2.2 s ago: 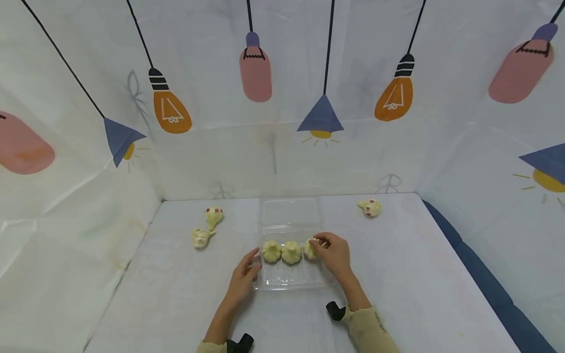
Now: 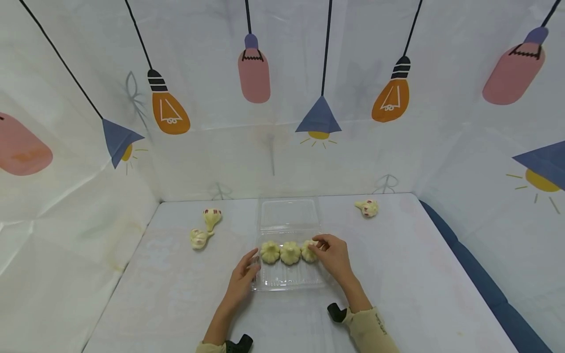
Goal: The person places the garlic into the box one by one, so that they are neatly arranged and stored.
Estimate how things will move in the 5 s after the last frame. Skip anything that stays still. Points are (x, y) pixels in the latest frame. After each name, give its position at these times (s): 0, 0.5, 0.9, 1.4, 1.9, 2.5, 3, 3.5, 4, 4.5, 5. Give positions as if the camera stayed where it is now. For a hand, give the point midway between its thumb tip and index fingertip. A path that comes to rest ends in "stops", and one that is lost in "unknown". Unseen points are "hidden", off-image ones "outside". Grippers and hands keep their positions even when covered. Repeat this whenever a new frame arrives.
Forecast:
right hand: (311, 246) (312, 248) (316, 251) (321, 252) (327, 254) (341, 252) (362, 234) (375, 210) (367, 201) (363, 204) (364, 205)

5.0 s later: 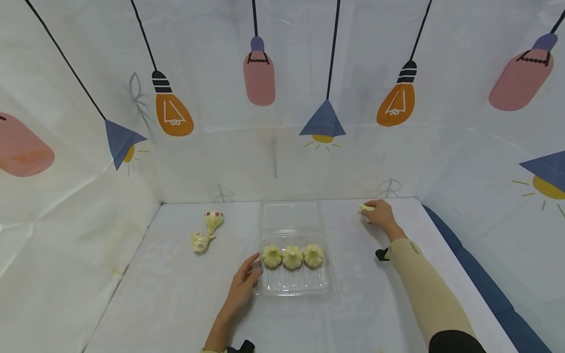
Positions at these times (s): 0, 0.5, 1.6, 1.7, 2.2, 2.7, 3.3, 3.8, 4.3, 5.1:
white garlic bulb: (366, 211) (366, 212) (342, 221) (338, 222) (326, 231) (313, 247) (293, 262) (279, 271) (274, 275) (271, 278)
right hand: (368, 209) (368, 204) (343, 212) (341, 214) (327, 222) (312, 238) (293, 256) (277, 266) (272, 271) (269, 275)

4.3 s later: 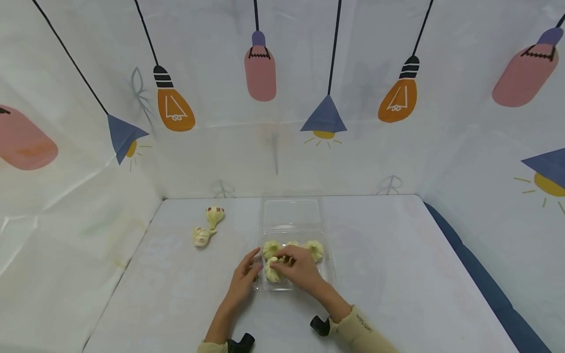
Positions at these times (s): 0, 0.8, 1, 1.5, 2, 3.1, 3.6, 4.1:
right hand: (272, 266) (269, 269) (268, 270) (268, 272) (268, 272) (291, 258) (318, 243) (330, 246)

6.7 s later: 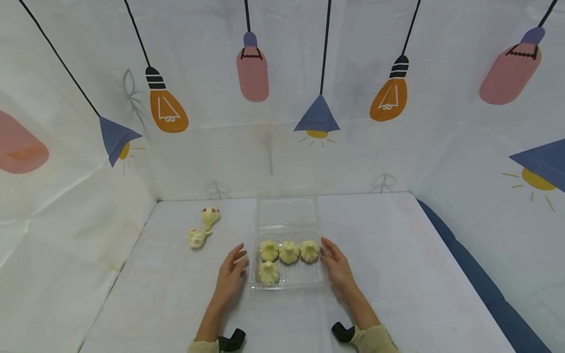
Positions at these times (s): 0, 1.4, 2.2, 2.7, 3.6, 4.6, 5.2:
white garlic bulb: (196, 238) (196, 236) (197, 236) (191, 243) (197, 250) (220, 256) (241, 263)
left hand: (244, 255) (201, 229) (197, 234) (192, 242) (190, 244) (215, 254) (240, 262)

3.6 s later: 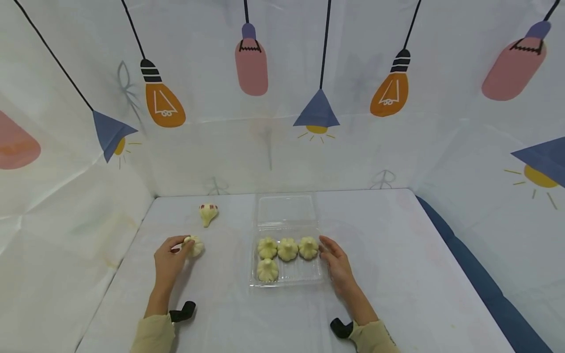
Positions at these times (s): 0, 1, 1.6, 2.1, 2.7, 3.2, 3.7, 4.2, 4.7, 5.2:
white garlic bulb: (194, 247) (218, 254) (239, 261) (261, 264) (282, 269) (289, 271) stops
left hand: (187, 241) (213, 251) (238, 260) (259, 264) (282, 267) (290, 270) stops

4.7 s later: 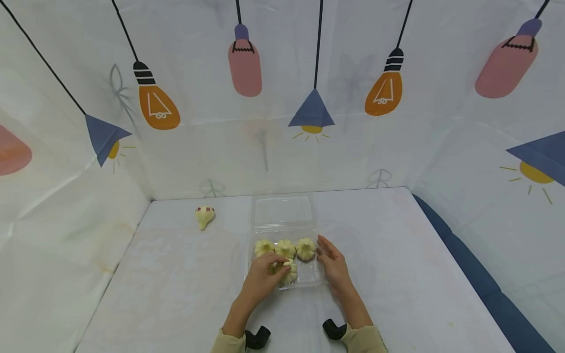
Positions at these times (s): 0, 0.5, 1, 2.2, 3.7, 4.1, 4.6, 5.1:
left hand: (291, 270) (291, 271) (290, 272) (289, 267) (214, 239) (191, 234) (190, 226) (197, 224)

